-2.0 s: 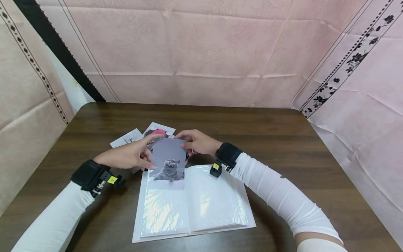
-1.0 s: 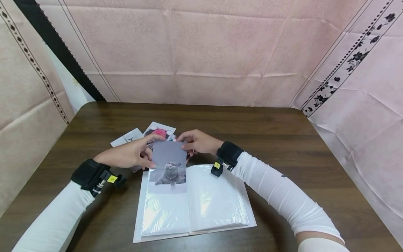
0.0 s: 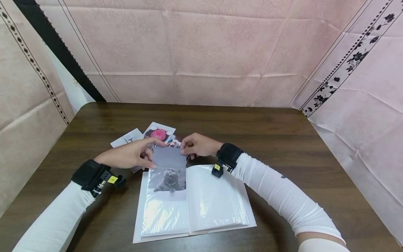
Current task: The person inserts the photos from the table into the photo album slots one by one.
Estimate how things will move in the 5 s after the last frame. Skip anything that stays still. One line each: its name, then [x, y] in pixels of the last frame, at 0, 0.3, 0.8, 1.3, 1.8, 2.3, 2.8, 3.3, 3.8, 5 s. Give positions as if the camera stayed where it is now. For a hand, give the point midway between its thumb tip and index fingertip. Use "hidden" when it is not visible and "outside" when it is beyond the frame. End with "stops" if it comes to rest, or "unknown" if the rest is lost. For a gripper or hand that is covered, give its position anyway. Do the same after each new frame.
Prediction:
gray kitten photo: [168, 172] [168, 174] [168, 176] [168, 176] [168, 179] [168, 182] [167, 184] [167, 187] [167, 190] [166, 195]
left hand: [160, 157] [159, 158] [159, 159] [159, 159] [159, 160] [159, 161] [158, 163] [158, 165] stops
right hand: [180, 154] [180, 155] [180, 157] [179, 154] [178, 155] [178, 156] [178, 158] [178, 161] [178, 162] [178, 164]

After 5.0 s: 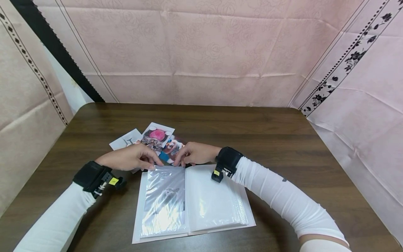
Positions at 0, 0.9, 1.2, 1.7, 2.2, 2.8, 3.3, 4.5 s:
photo of tabby cat with pink heart: [154, 140] [154, 140] [154, 140] [154, 140] [154, 140] [154, 141] [153, 141] [148, 132]
left hand: [157, 167] [157, 169] [157, 170] [156, 170] [148, 149] [138, 148] [137, 152] [130, 131]
right hand: [177, 164] [178, 162] [181, 160] [195, 164] [203, 169] [209, 170] [209, 169] [205, 168]

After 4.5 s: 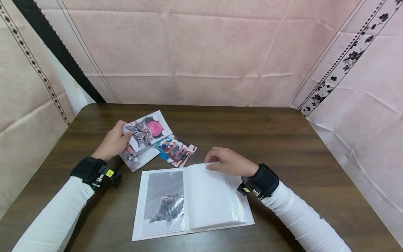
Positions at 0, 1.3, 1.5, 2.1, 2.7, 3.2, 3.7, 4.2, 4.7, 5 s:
photo of tabby cat with pink heart: [148, 131] [171, 135] [175, 137] [180, 142] [187, 133] stops
left hand: [131, 130] [154, 125] [158, 122] [165, 126] [177, 142] stops
right hand: [204, 167] [202, 165] [202, 161] [205, 154] [205, 152] [204, 162] [204, 162] [203, 162] [203, 162] [206, 166]

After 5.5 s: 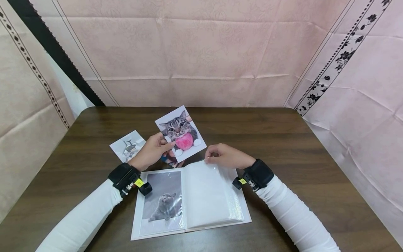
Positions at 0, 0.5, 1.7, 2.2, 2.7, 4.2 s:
left hand: [173, 140] [174, 143] [180, 152] stops
right hand: [205, 162] [203, 161] [203, 157] [203, 149] stops

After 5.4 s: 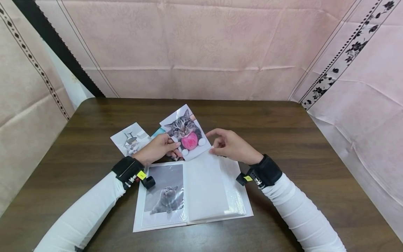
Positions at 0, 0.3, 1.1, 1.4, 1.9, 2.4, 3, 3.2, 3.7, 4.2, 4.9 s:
photo of tabby cat with pink heart: [186, 133] [186, 133] [186, 133] [187, 133] [188, 134] [191, 135] [191, 135] [191, 135] [192, 138] [192, 140] [193, 143]
left hand: [178, 145] [177, 145] [178, 145] [180, 146] [181, 147] [176, 128] [175, 127] [175, 127] [176, 129] stops

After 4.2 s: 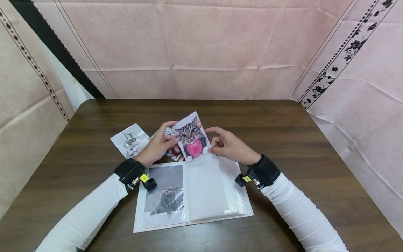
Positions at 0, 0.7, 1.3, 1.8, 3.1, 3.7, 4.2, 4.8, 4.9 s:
photo of tabby cat with pink heart: [192, 140] [193, 143] [193, 142] [193, 143] [197, 152] [197, 153] [198, 155] stops
left hand: [176, 130] [175, 132] [177, 131] [178, 132] [184, 137] [184, 138] [185, 140] stops

